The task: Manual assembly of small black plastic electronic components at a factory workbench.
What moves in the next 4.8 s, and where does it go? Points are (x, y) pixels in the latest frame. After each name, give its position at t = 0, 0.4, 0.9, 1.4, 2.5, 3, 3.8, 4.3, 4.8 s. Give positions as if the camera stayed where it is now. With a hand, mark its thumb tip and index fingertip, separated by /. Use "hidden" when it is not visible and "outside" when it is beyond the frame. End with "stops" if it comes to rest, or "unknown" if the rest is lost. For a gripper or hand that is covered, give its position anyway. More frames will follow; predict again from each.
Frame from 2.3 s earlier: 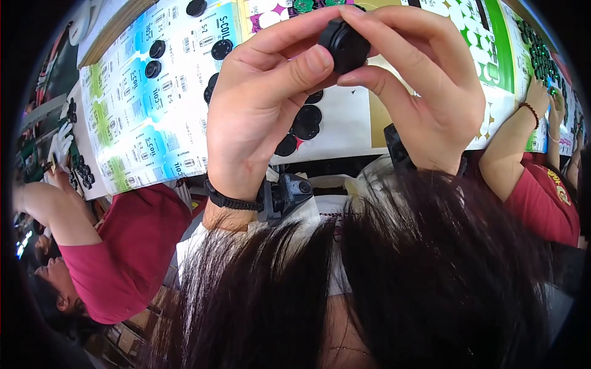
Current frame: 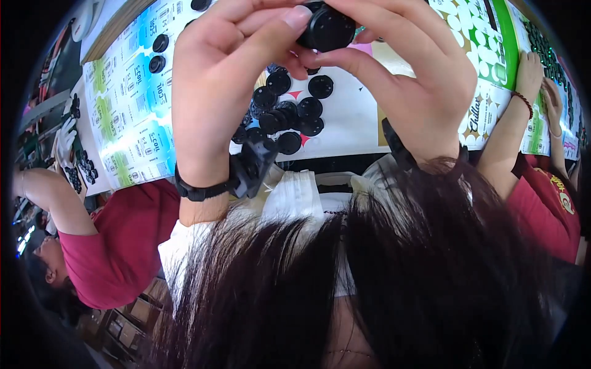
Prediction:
round black housing: (325, 27) (341, 38) (362, 38) (336, 62) hidden (189, 91) stops
black housing with green circuit board: hidden hidden hidden hidden hidden hidden (390, 125) (413, 137) (398, 120)
black round cap: hidden hidden hidden hidden (314, 114) (367, 92) (387, 77) (406, 98) (396, 103)
left hand: (302, 17)/(308, 6) (294, 19)/(318, 6) (274, 25)/(309, 3) (313, 49)/(317, 25) (203, 65)/(184, 45) (346, 18)/(344, 2) (411, 111)/(427, 69) (377, 128)/(412, 65) (375, 126)/(377, 73)
right hand: (353, 64)/(345, 9) (360, 73)/(360, 17) (339, 71)/(333, 10) (321, 39)/outside (324, 129)/(316, 113) (383, 102)/(368, 88) (399, 108)/(410, 80) (414, 129)/(433, 91) (390, 127)/(404, 81)

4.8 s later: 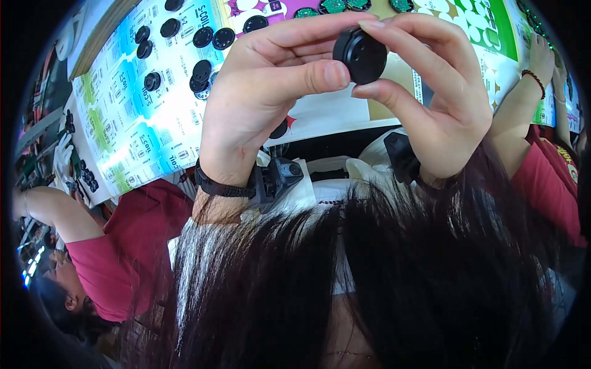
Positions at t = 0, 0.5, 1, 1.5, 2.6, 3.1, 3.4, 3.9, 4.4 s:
black housing with green circuit board: (345, 54) (337, 46) (287, 38) hidden (165, 58) stops
black round cap: (366, 57) (354, 54) (289, 40) hidden hidden hidden hidden hidden hidden
black housing with green circuit board: hidden hidden hidden hidden outside (353, 16) (333, 23) (333, 23) (344, 15)
black round cap: hidden hidden hidden (285, 93) (403, 30) (385, 26) (369, 26) (360, 18) (357, 23)
left hand: (340, 84)/(344, 33) (341, 61)/(348, 27) (267, 35)/(280, 12) (183, 62)/(171, 40) (364, 4)/outside (359, 23)/outside (346, 33)/(336, 3) (313, 14)/outside (323, 16)/outside
right hand: (365, 88)/(364, 27) (354, 77)/(349, 27) (302, 85)/(286, 46) (303, 94)/(283, 77) (413, 38)/(408, 9) (391, 37)/(391, 6) (372, 49)/(376, 4) (359, 42)/outside (350, 44)/(380, 3)

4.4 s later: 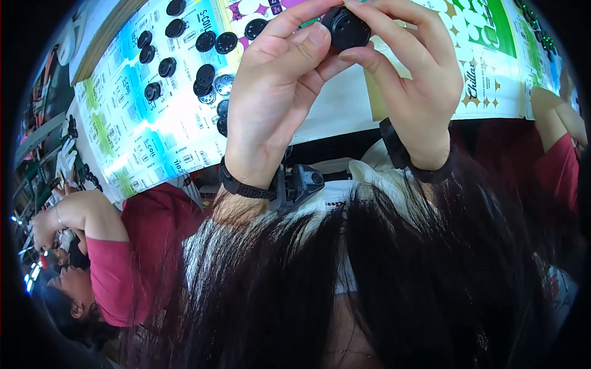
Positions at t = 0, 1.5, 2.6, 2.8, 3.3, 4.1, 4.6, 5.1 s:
black housing with green circuit board: (334, 24) (159, 119) (164, 115) stops
black housing with green circuit board: hidden hidden (384, 2) outside (387, 22) (414, 28) (412, 33) (412, 56)
black round cap: (276, 133) (276, 133) (390, 63) (439, 31) (419, 25) (412, 35) (408, 37) (385, 56)
left hand: (317, 24)/(324, 6) (167, 113)/(158, 99) (377, 9)/outside (371, 0)/outside (370, 34)/(362, 5) (366, 35)/(364, 5) (370, 41)/(364, 9) (361, 38)/(352, 7)
right hand: (343, 50)/(369, 9) (294, 102)/(277, 83) (388, 73)/(387, 52) (428, 56)/(431, 23) (405, 44)/(413, 1) (386, 62)/(412, 5) (384, 61)/(406, 8) (377, 72)/(395, 8)

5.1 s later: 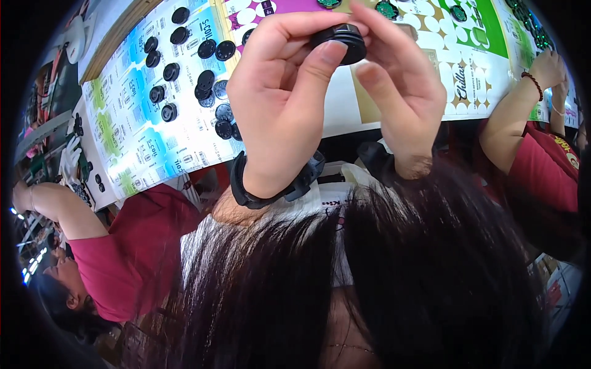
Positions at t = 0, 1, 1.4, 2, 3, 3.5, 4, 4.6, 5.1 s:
black housing with green circuit board: (338, 40) (196, 48) (178, 53) stops
black housing with green circuit board: hidden hidden outside (350, 23) (381, 53) (377, 51) (367, 51) (229, 20) (219, 19)
black round cap: hidden (289, 95) (320, 70) (374, 21) (392, 59) (388, 57) (378, 60) hidden hidden
left hand: (330, 39)/(325, 13) (195, 38)/(196, 18) outside (365, 31)/(366, 15) (348, 100)/(386, 43) (368, 62)/(371, 36) (373, 69)/(377, 32) (226, 15)/(239, 0) outside
right hand: (346, 67)/(360, 11) (296, 103)/(283, 85) (345, 79)/(325, 65) (391, 45)/(389, 11) (382, 77)/(402, 27) (380, 79)/(393, 22) (373, 71)/(377, 26) (300, 53)/(290, 12) (251, 35)/(232, 27)

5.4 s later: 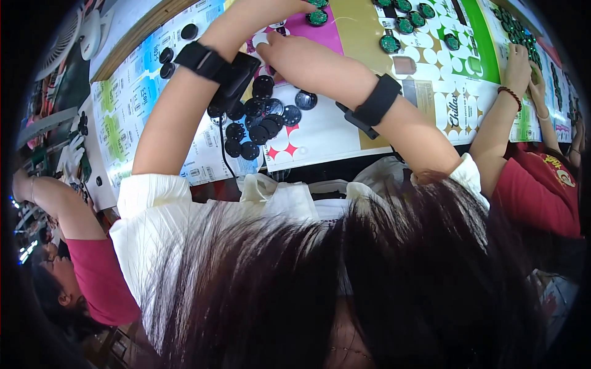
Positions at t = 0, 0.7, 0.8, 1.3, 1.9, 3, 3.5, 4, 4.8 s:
black housing with green circuit board: (233, 38) (219, 36) stops
black housing with green circuit board: hidden (326, 27) (335, 39) (357, 69) (361, 99) (354, 75) (352, 73) (357, 71) (339, 78)
black round cap: hidden (381, 53) (381, 52) (371, 65) (370, 83) (366, 80) (362, 78) (366, 76) (341, 85)
left hand: (310, 11)/(303, 1) (327, 37)/(329, 20) (342, 53)/(342, 34) (362, 78)/(363, 54) (367, 79)/(377, 70) (338, 71)/(351, 55) (342, 71)/(361, 57) (346, 67)/(365, 56) (339, 79)/(345, 67)
right hand: (280, 63)/(266, 53) (392, 61)/(390, 48) (392, 61)/(392, 48) (372, 81)/(374, 63) (372, 100)/(376, 70) (360, 92)/(371, 60) (354, 93)/(365, 59) (359, 94)/(367, 61) (349, 85)/(346, 61)

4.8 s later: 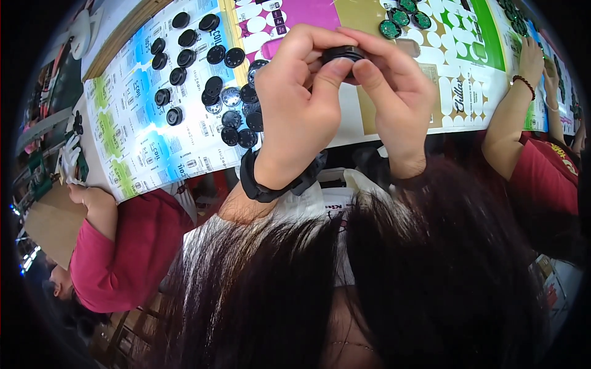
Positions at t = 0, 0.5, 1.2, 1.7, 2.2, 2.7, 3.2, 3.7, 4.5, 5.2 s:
black housing with green circuit board: (342, 55) (134, 101) (142, 110) (147, 115) (147, 115) (147, 115) (147, 115) (147, 115) (147, 115) hidden
black housing with green circuit board: hidden hidden outside outside outside (336, 51) (351, 84) (358, 95) (347, 101) (332, 97)
black round cap: hidden hidden hidden (265, 93) (343, 64) (395, 47) (370, 77) (381, 86) (362, 105) (336, 104)
black housing with green circuit board: (390, 30) (390, 30) (296, 41) (298, 40) (298, 40) hidden hidden hidden hidden hidden
left hand: (342, 56)/(348, 42) (137, 102)/(132, 88) (158, 108)/(139, 93) (191, 59)/(180, 37) (297, 13)/(286, 2) (343, 51)/(342, 36) (357, 76)/(365, 54) (350, 102)/(365, 65) (347, 113)/(358, 70) (337, 100)/(341, 78)
right hand: (353, 63)/(348, 36) (390, 41)/outside (293, 55)/(279, 6) (263, 81)/(254, 72) (350, 62)/(343, 50) (399, 58)/(404, 42) (373, 98)/(365, 75) (377, 104)/(382, 61) (357, 126)/(362, 81) (336, 108)/(334, 72)

